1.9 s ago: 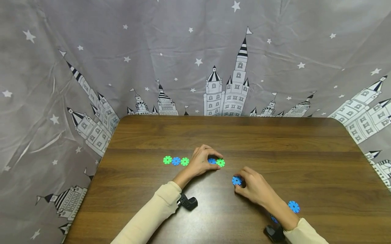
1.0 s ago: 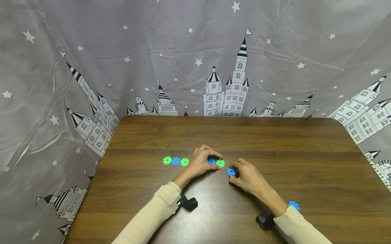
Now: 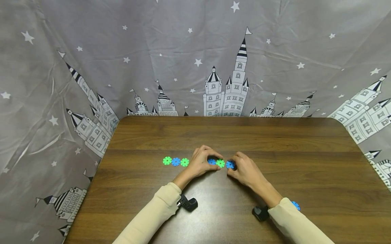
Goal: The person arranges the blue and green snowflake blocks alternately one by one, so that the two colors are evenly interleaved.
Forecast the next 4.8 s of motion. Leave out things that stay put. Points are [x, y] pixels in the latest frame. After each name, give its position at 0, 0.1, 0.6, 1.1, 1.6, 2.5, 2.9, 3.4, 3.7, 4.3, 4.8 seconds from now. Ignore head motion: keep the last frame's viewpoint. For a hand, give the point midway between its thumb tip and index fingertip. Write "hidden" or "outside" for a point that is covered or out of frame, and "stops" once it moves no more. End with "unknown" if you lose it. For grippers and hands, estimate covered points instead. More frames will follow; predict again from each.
left hand: [214, 163] [214, 163] [214, 163] [214, 163] [214, 163] [216, 163] [221, 163] [225, 163] stops
right hand: [222, 165] [222, 165] [221, 163] [221, 163] [220, 163] [247, 177] [264, 191] [265, 201] stops

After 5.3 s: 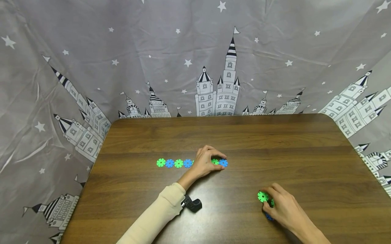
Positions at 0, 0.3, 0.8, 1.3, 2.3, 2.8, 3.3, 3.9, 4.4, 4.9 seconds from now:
green snowflake block: [263, 197] [261, 197] [255, 193] [249, 187] [239, 173] [236, 169] [234, 166] [233, 163] stops
right hand: [256, 197] [253, 197] [249, 195] [243, 189] [232, 175] [228, 171] [226, 167] [225, 164] stops

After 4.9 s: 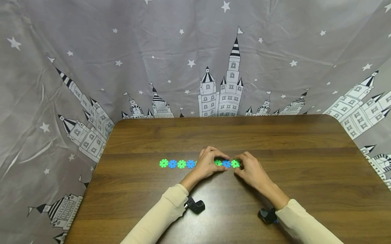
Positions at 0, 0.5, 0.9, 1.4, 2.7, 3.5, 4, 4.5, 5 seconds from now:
blue snowflake block: [274, 215] [274, 215] [274, 215] [274, 215] [274, 215] [275, 216] [273, 215] [272, 215] [266, 210]
left hand: [221, 163] [221, 164] [221, 163] [222, 164] [229, 163] stops
right hand: [228, 164] [228, 164] [230, 165] [240, 173] [259, 207] [263, 216] [260, 216] [260, 215] [255, 210]

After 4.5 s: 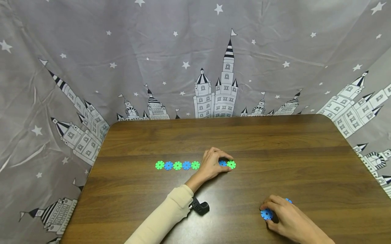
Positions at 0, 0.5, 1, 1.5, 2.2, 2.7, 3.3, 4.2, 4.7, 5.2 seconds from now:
blue snowflake block: [267, 214] [261, 210] [257, 207] [254, 204] [248, 193] [246, 187] [244, 177] [243, 171] [242, 168] [241, 166]
right hand: [256, 215] [251, 209] [246, 206] [243, 204] [239, 193] [236, 187] [235, 177] [234, 171] [232, 168] [231, 166]

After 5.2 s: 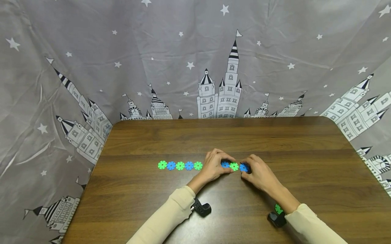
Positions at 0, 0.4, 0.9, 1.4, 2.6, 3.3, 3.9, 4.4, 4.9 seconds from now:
green snowflake block: [279, 209] [279, 209] [279, 209] [279, 209] [281, 207] [278, 205] [274, 202] [271, 199] [267, 194]
left hand: [227, 165] [227, 165] [227, 166] [227, 166] [237, 166] stops
right hand: [234, 167] [234, 166] [233, 166] [247, 172] [269, 206] [267, 206] [264, 202] [261, 199] [257, 195]

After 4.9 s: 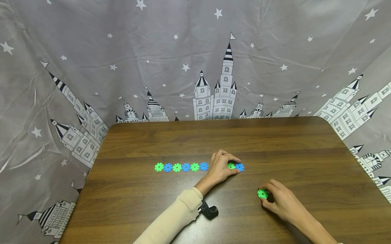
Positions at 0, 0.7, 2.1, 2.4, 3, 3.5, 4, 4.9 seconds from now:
green snowflake block: [263, 194] [258, 188] [252, 174] [251, 172] [249, 168] stops
right hand: [253, 195] [249, 189] [243, 174] [242, 172] [241, 168] [240, 166] [240, 166] [248, 170]

